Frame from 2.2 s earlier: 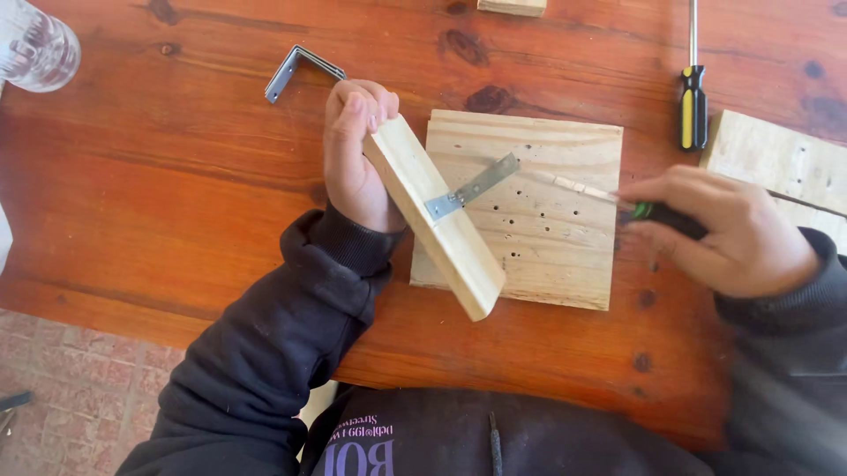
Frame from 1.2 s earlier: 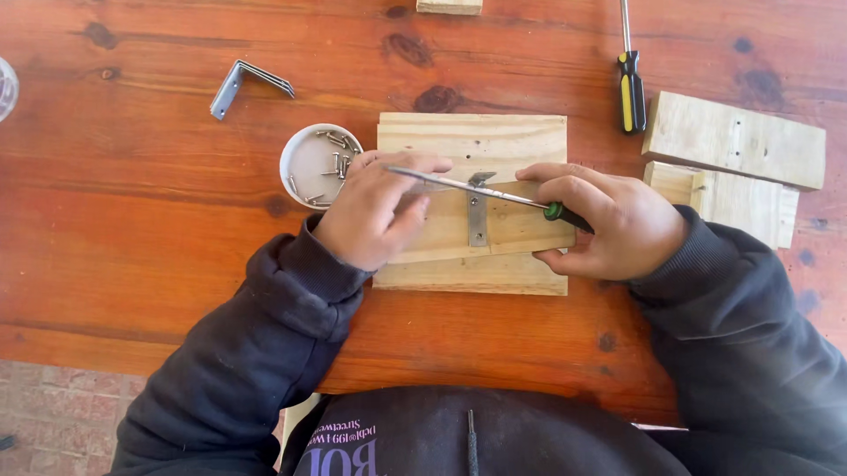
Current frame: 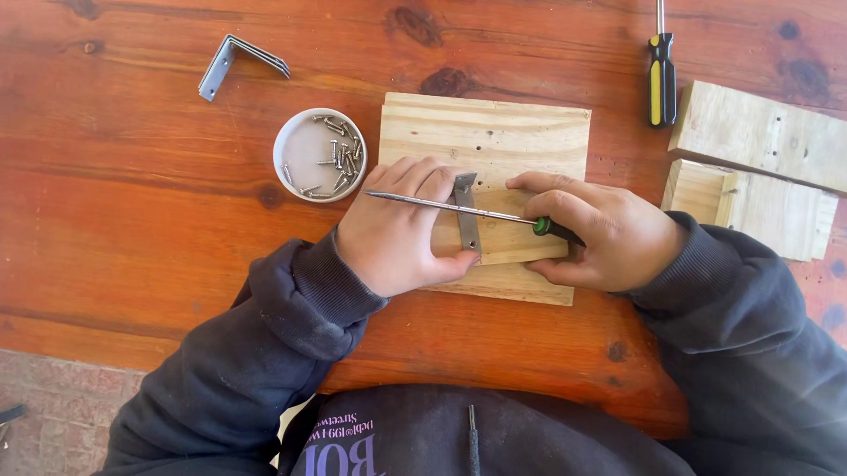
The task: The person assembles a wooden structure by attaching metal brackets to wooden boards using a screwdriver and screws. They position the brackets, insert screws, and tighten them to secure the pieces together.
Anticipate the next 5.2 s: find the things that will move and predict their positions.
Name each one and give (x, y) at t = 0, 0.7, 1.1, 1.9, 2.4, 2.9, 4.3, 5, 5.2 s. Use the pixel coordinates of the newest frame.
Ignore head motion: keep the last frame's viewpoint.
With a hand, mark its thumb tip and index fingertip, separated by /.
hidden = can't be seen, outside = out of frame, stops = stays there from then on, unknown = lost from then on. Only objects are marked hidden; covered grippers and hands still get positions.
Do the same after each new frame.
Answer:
green and black screwdriver: (510, 218) (509, 218) (509, 219) (535, 209) (521, 220) (529, 213) (562, 170) (583, 139) (632, 153)
wooden plank with metal bracket: (476, 227) (476, 227) (476, 227) (472, 216) (472, 216) (472, 216) (493, 213) (493, 209) (497, 206)
left hand: (468, 263)/(457, 190) (462, 261)/(459, 187) (466, 261)/(459, 188) (315, 169)/(314, 163) (331, 162)/(333, 159) (325, 153)/(325, 151) (480, 239)/(482, 229) (474, 228)/(482, 224) (482, 230)/(493, 217)
right hand: (525, 264)/(526, 214) (527, 264)/(526, 214) (524, 265)/(523, 214) (546, 254)/(549, 205) (543, 234)/(539, 210) (550, 228)/(544, 205) (573, 204)/(599, 159) (625, 196)/(643, 158) (733, 177)/(765, 131)

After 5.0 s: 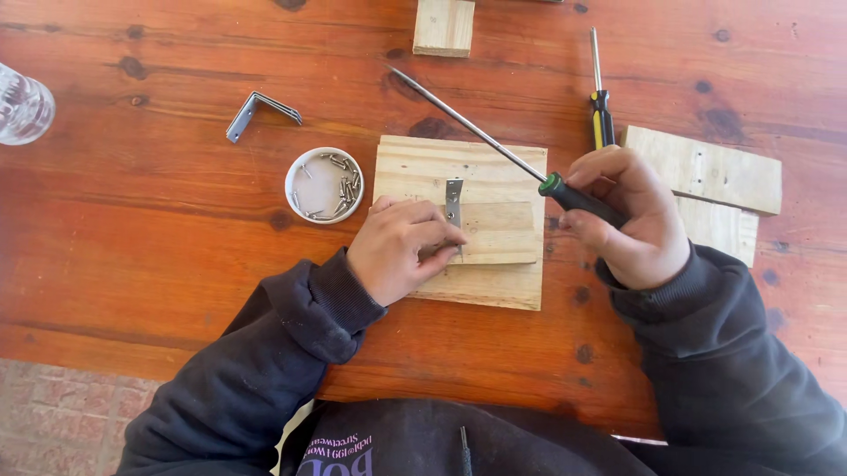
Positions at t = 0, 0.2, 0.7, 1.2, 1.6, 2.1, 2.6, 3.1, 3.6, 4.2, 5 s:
green and black screwdriver: (529, 169) (561, 176) (534, 183) (516, 180) (499, 185) (468, 172) (472, 185) (495, 158) (492, 159) (466, 190) (491, 179)
right hand: (564, 211)/(575, 183) (630, 190)/(648, 158) (581, 142)/(587, 80) (548, 148)/(548, 89) (521, 171)/(490, 75) (445, 202)/(460, 62) (477, 188)/(466, 129) (457, 167)/(517, 111) (450, 151)/(522, 38) (432, 200)/(460, 76) (527, 163)/(482, 30)

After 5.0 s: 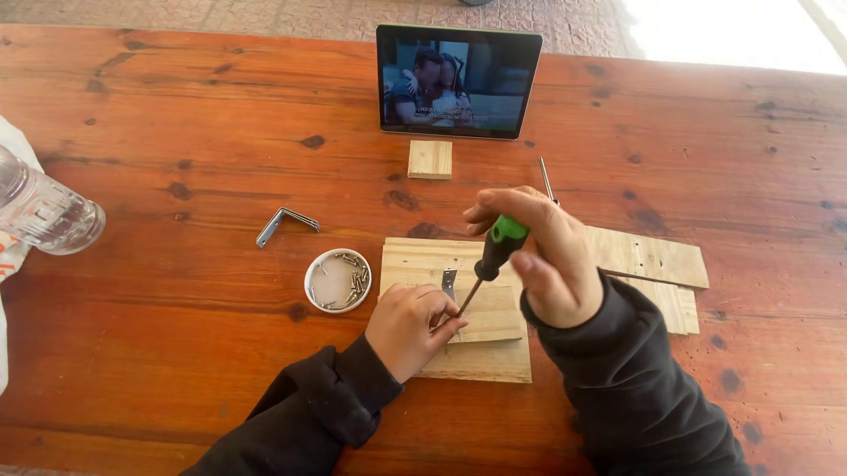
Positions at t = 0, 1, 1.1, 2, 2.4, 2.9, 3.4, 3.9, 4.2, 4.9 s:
green and black screwdriver: (486, 270) (460, 252) (460, 254) (471, 256) (476, 254) (462, 264) (472, 258) (468, 259) (470, 261) (475, 253)
left hand: (461, 322)/(453, 320) (456, 326)/(454, 322) (456, 328)/(452, 323) (457, 327)/(452, 325) (456, 330)/(453, 326) (454, 331)/(449, 327) (458, 331)/(450, 323) (460, 327)/(445, 325) (457, 327)/(444, 326) (455, 344)/(445, 320)
right hand: (507, 259)/(472, 185) (441, 250)/(451, 174) (437, 249)/(453, 177) (479, 233)/(476, 183) (454, 229)/(480, 172) (466, 246)/(454, 201) (432, 239)/(452, 189) (486, 240)/(458, 197) (475, 250)/(464, 198) (464, 245)/(473, 183)

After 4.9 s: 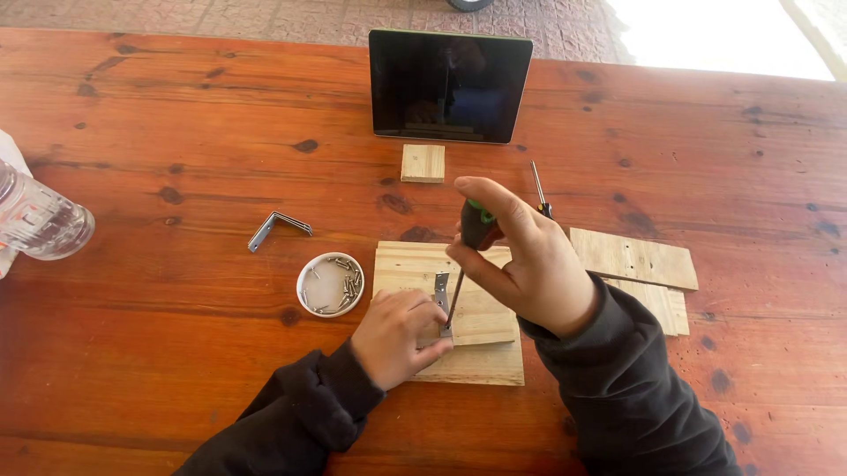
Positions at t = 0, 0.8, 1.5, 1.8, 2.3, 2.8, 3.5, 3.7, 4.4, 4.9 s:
green and black screwdriver: (466, 254) (504, 261) (466, 337) (464, 340) (472, 355) (499, 334) (503, 331) stops
wooden plank with metal bracket: (457, 323) (354, 312) (328, 347) (328, 353) (323, 352) (368, 334) (380, 328) stops
left hand: (448, 345)/(437, 322) (320, 263)/(318, 237) (336, 256)/(342, 274) (338, 259)/(342, 275) (327, 259)/(333, 273) (355, 247)/(368, 262) (380, 237)/(380, 265) (385, 235)/(384, 265) stops
right hand: (455, 246)/(463, 185) (537, 264)/(545, 234) (502, 335)/(475, 337) (491, 344)/(472, 339) (495, 362)/(475, 350) (527, 338)/(512, 321) (544, 326)/(508, 331) (544, 326)/(512, 331) stops

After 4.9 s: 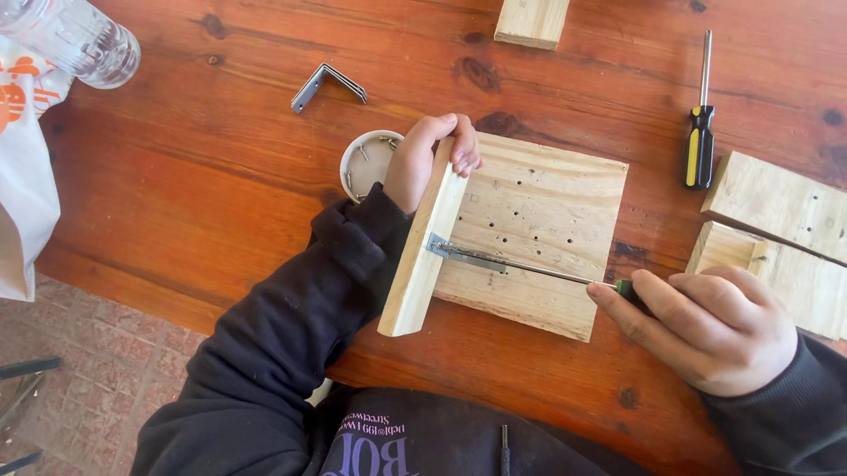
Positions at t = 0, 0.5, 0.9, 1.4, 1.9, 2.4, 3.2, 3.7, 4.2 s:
green and black screwdriver: (586, 282) (553, 286) (548, 282) (552, 280) (563, 305) (570, 278) (632, 211) (577, 220) (608, 166)
wooden plank with metal bracket: (425, 239) (416, 230) (421, 232) (423, 237) (420, 237) (425, 239) (413, 231) (468, 239) (542, 118)
small metal screw: (438, 246) (428, 232) (433, 236) (435, 242) (431, 244) (438, 245) (419, 230) (478, 179) (537, 128)
left hand: (455, 117)/(453, 159) (441, 111)/(439, 147) (451, 115)/(446, 153) (458, 120)/(456, 160) (460, 126)/(455, 162) (456, 124)/(457, 163) (424, 110)/(425, 147) (469, 128)/(499, 141) (475, 158)/(469, 119)
right hand: (644, 287)/(597, 287) (589, 313)/(569, 292) (622, 312)/(563, 286) (616, 303)/(559, 281) (584, 341)/(555, 290) (647, 290)/(575, 278) (615, 275)/(615, 257) (529, 279)/(539, 263) (574, 202)/(589, 197)

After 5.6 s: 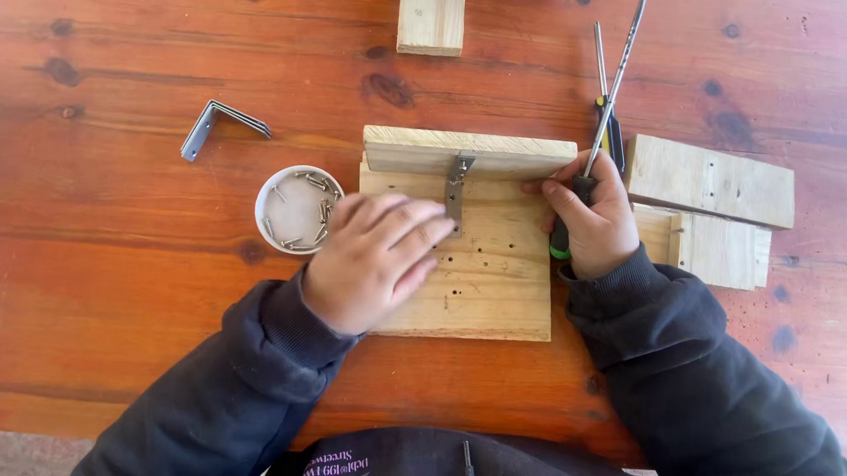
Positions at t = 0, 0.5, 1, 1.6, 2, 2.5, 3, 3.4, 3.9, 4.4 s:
green and black screwdriver: (598, 139) (595, 149) (594, 149) (593, 147) (596, 149) (638, 160) (464, 271) (458, 278) (453, 275) (457, 268)
left hand: (428, 245)/(441, 223) (425, 267)/(451, 234) (426, 267)/(454, 228) (427, 268)/(456, 229) (427, 268)/(456, 227) (426, 268)/(456, 227) (427, 263)/(455, 223) (422, 269)/(456, 227) (423, 272)/(455, 227) (328, 221)/(344, 202)
right hand: (549, 183)/(567, 183) (547, 188)/(565, 186) (546, 186)/(564, 183) (548, 186)/(562, 183) (551, 186)/(564, 184) (579, 208)/(591, 200) (497, 289)/(491, 280) (492, 289)/(484, 278) stops

